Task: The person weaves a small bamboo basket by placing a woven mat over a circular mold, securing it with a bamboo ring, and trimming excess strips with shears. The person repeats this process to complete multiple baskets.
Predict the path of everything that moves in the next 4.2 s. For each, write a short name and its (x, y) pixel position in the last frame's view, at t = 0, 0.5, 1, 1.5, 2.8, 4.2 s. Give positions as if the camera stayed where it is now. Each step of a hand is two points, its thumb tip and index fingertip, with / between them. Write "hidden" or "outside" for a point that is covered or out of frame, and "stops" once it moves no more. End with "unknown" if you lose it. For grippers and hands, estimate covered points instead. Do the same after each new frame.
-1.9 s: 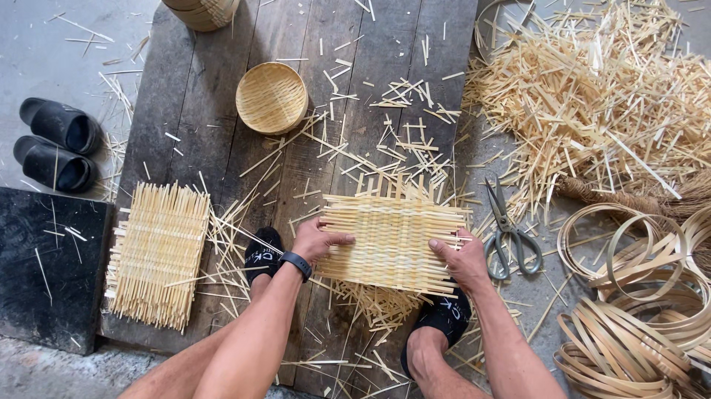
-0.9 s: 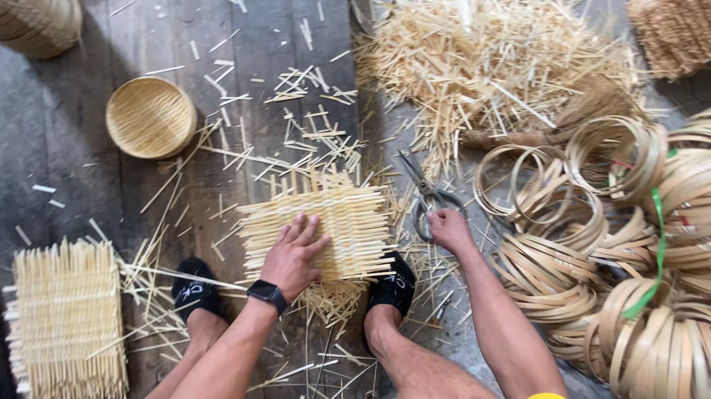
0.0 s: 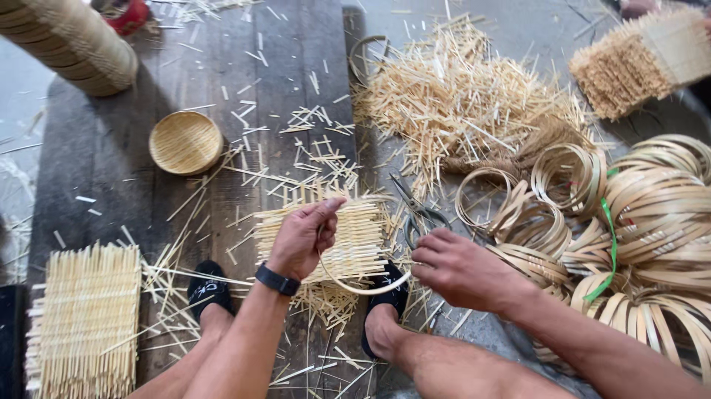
thin bamboo ring: (364, 249) (364, 302) (367, 287) (337, 255) (322, 231) (327, 232)
left hand: (330, 203)/(342, 203) (307, 215)/(333, 252) (303, 207)/(328, 244) (292, 206)/(293, 226) (270, 210)/(279, 216) (292, 238)/(288, 230)
right hand: (418, 288)/(414, 269) (341, 266)/(337, 258) (326, 244)/(331, 223) (378, 196)/(390, 226) (358, 211)/(359, 203) (359, 219)/(362, 217)

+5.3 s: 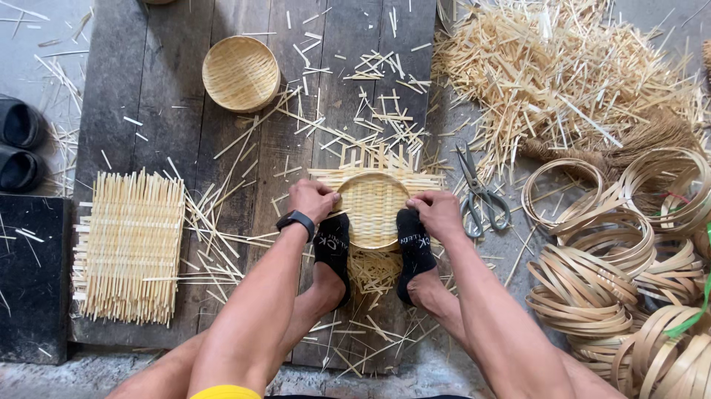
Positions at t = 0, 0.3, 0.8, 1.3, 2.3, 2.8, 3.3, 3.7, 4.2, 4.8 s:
woven bamboo mat: (372, 208) (378, 184) (378, 179) (376, 196) (393, 205) (408, 195) (407, 180) (396, 194) (432, 208) (414, 197)
thin bamboo ring: (372, 211) (372, 197) (375, 193) (376, 201) hidden hidden hidden hidden (419, 209) (402, 197)
round wooden mold with block handle: hidden hidden hidden hidden (370, 195) (392, 219) (398, 206) (392, 217) (421, 237) hidden
left hand: (336, 192)/(331, 188) (370, 163)/(371, 158) (367, 160)/(366, 160) (372, 167)/(371, 168) (373, 229)/(382, 221) (393, 254)/(403, 199) (415, 234)/(399, 183) (373, 210)/(365, 203) (395, 228)/(400, 205) (393, 225)/(403, 210)
right hand: (409, 197)/(413, 195) (340, 235)/(350, 186) (347, 234)/(349, 197) (379, 169)/(382, 160) (533, 211)/(535, 214) (478, 234)/(488, 226) (470, 228)/(475, 223) (420, 213)/(430, 202) (451, 208)/(447, 201) (467, 201)/(450, 202)

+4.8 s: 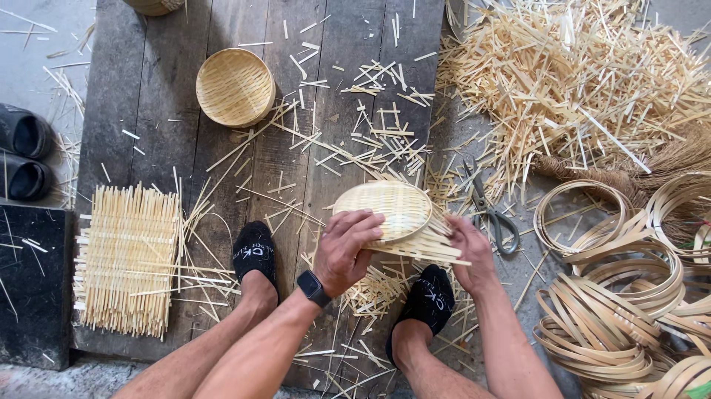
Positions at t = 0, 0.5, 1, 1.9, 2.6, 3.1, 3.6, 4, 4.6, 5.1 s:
woven bamboo mat: (391, 216) (368, 228) (378, 236) (380, 244) stops
thin bamboo ring: (383, 212) (366, 228) (376, 238) (378, 245) (378, 245) (378, 245) (378, 245) (378, 245) (378, 245) hidden
thin bamboo ring: hidden hidden hidden (480, 239) outside (424, 244) (405, 297) (400, 297) (381, 235) (384, 228)
left hand: (370, 243)/(377, 231) (361, 272)/(377, 261) (357, 281)/(384, 270) (503, 306)/(506, 266) (418, 262)/(426, 334) (343, 224)/(367, 236) (366, 232)/(379, 254) (379, 233)/(360, 253) (344, 219)/(341, 208) (348, 212)/(344, 206)
right hand: (459, 215)/(443, 213) (416, 230)/(421, 206) (557, 239)/(569, 234) (528, 283)/(516, 279) (430, 362)/(432, 352) (539, 264)/(486, 258) (487, 267)/(469, 293) (449, 249)/(475, 282) (422, 234)/(425, 231) (425, 227)/(428, 223)

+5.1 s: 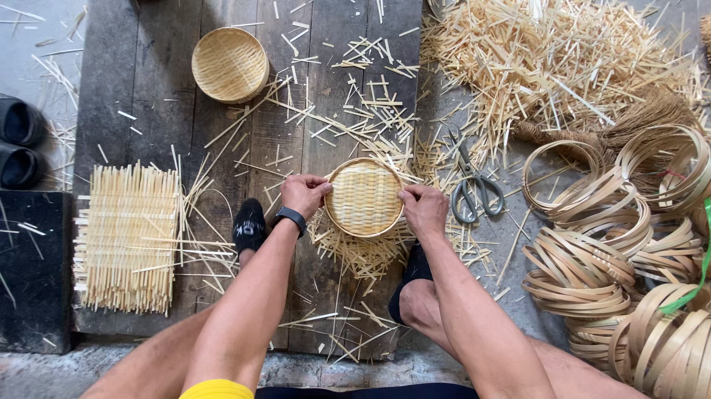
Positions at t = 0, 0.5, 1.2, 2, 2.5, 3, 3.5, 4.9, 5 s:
woven bamboo mat: (364, 198) (364, 198) (364, 198) (364, 198) (359, 189) (367, 166) (361, 191) (372, 187) (370, 189)
left hand: (329, 187)/(325, 182) (331, 186)/(329, 180) (329, 179)/(324, 177) (326, 182)/(325, 180) (371, 155)/(372, 154) (375, 150)/(371, 150) (370, 157)/(364, 161) (362, 209)/(326, 197) (362, 207)/(325, 197)
right hand: (402, 193)/(405, 190) (405, 192)/(407, 192) (401, 192)/(403, 191) (398, 196)/(404, 194) (366, 210)/(379, 170) (350, 215)/(354, 170) (383, 158)/(381, 166) (389, 217)/(408, 209) (389, 215)/(408, 206)

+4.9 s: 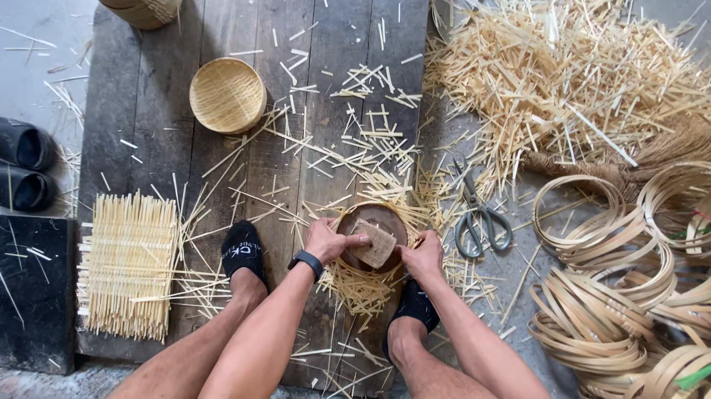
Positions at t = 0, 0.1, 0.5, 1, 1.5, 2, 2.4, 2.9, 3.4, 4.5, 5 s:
woven bamboo mat: (375, 222) (374, 224) (344, 215) stops
thin bamboo ring: (373, 238) (372, 240) (371, 240) (373, 238) (351, 237) (327, 236) (336, 247) (385, 259) (397, 271) (427, 334) (423, 340)
round wooden mold with block handle: (373, 237) (372, 238) (340, 227) stops
left hand: (366, 243)/(332, 225) (365, 241)/(331, 224) (366, 241)/(333, 225) (367, 241)/(331, 222) (319, 221)/(311, 214) (291, 221)/(295, 215) (308, 235)/(291, 205) (365, 270)/(374, 256) (385, 282)/(399, 266) (420, 322)/(421, 326) (412, 338)/(407, 349)
right hand: (397, 247)/(418, 238) (396, 246)/(417, 236) (398, 238)/(413, 239) (398, 230)/(415, 235) (385, 223)/(393, 228) (363, 225)/(372, 227) (373, 226)/(379, 227) (405, 276)/(400, 257) (412, 286)/(408, 271) (441, 332)/(428, 325) (435, 343)/(415, 331)

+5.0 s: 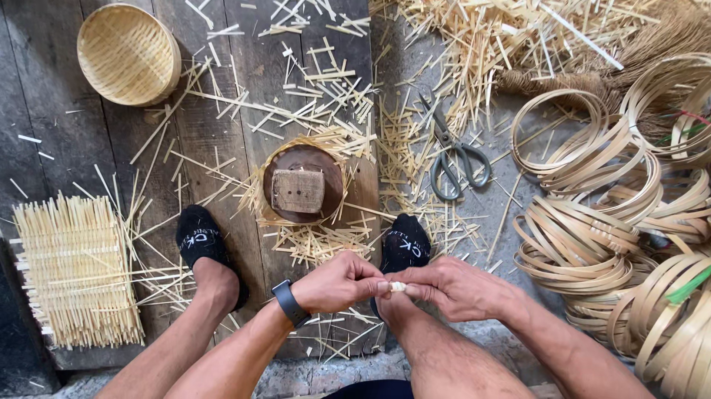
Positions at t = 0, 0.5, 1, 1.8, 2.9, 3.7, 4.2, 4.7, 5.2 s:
thin bamboo ring: (398, 289) (395, 287) (395, 289) (394, 288) (395, 291) (463, 309) outside hidden hidden
left hand: (387, 288)/(384, 300) (389, 285)/(393, 284) (391, 288)/(395, 286) (391, 289)/(396, 286) (389, 288)/(383, 301) (332, 216)/(345, 236) (445, 236)/(455, 219) (329, 185)/(325, 167) (348, 186)/(273, 166)
right hand: (408, 292)/(388, 282) (406, 297)/(411, 286) (403, 295)/(405, 282) (402, 294)/(410, 286) (398, 299)/(394, 291) (605, 320)/(591, 303) outside outside (459, 215)/(469, 197)

